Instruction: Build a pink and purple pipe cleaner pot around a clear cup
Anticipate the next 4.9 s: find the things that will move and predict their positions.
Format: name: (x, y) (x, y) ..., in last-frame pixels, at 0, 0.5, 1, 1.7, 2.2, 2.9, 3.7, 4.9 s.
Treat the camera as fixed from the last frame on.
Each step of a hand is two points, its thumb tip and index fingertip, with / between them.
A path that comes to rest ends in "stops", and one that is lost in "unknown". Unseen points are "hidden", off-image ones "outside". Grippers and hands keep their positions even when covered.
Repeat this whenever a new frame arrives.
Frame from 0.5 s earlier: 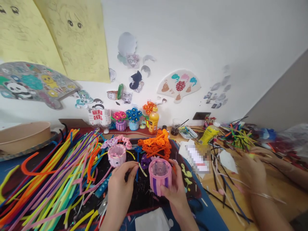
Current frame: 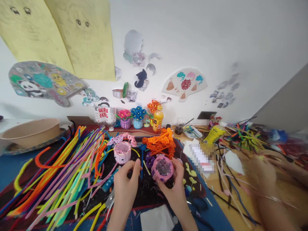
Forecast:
pink and purple pipe cleaner pot: (163, 169) (164, 178) (165, 177) (171, 187) (167, 177) (162, 166) (163, 173) (163, 171)
left hand: (140, 161)/(141, 174) (150, 167)/(153, 175) (158, 174)/(159, 183) (158, 182)/(159, 167) (158, 185)/(163, 160) (165, 178)/(154, 157) (152, 169)/(151, 176) (139, 161)/(139, 167)
right hand: (159, 178)/(172, 159) (161, 179)/(162, 170) (161, 179)/(158, 177) (206, 182)/(200, 184) (195, 171)/(191, 171) (174, 174)/(173, 162) (163, 181)/(171, 162) (166, 178)/(171, 164)

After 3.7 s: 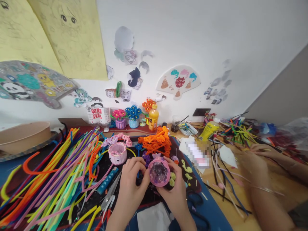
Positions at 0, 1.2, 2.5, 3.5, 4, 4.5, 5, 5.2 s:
pink and purple pipe cleaner pot: (159, 173) (158, 170) (170, 173) (158, 174) (157, 174) (156, 175) (149, 176) (150, 180)
left hand: (146, 169)/(146, 176) (133, 162)/(133, 168) (140, 164)/(137, 169) (133, 163)/(131, 179) (132, 164)/(132, 170) (135, 164)/(134, 161) (136, 166)/(135, 158) (145, 171)/(144, 162)
right hand: (158, 180)/(166, 161) (162, 177)/(166, 162) (170, 184)/(175, 164) (156, 186)/(165, 164) (156, 184)/(162, 164) (155, 184)/(162, 164) (151, 185)/(157, 164) (158, 181)/(159, 171)

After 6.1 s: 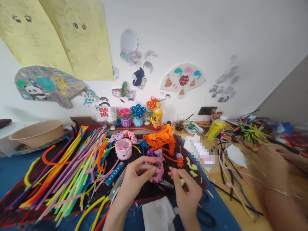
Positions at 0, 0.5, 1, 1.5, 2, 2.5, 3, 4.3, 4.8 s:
pink and purple pipe cleaner pot: (154, 171) (155, 170) (155, 170) (155, 169) (155, 169) (155, 169) (154, 170) (163, 169) (165, 172)
left hand: (158, 168)/(157, 163) (162, 170)/(160, 167) (160, 169)/(160, 169) (163, 171)/(162, 170) (163, 172)/(162, 172) (164, 174)/(164, 174) (147, 160)/(149, 163) (163, 185)/(156, 154) (165, 188)/(162, 157)
right hand: (174, 171)/(169, 174) (165, 176)/(164, 175) (174, 173)/(171, 177) (163, 176)/(160, 177) (163, 176)/(161, 179) (165, 177)/(163, 182) (175, 167)/(174, 178) (158, 180)/(167, 159) (159, 181)/(169, 159)

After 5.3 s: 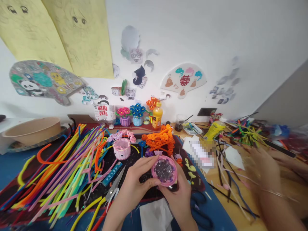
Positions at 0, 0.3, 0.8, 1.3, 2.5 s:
pink and purple pipe cleaner pot: (164, 171) (166, 171) (167, 169) (164, 169) (154, 215)
left hand: (164, 184)/(163, 158) (163, 184)/(162, 157) (164, 178)/(163, 154) (167, 180)/(160, 152) (133, 204)/(136, 206)
right hand: (161, 178)/(168, 161) (161, 179)/(168, 161) (163, 176)/(172, 159) (160, 176)/(169, 160) (150, 213)/(154, 191)

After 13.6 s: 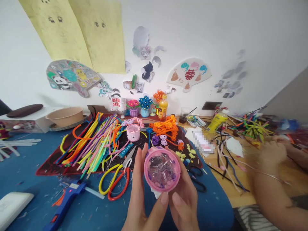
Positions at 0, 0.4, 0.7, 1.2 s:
right hand: (174, 192)/(174, 155) (167, 188)/(173, 156) (167, 184)/(172, 156) (164, 181)/(170, 155)

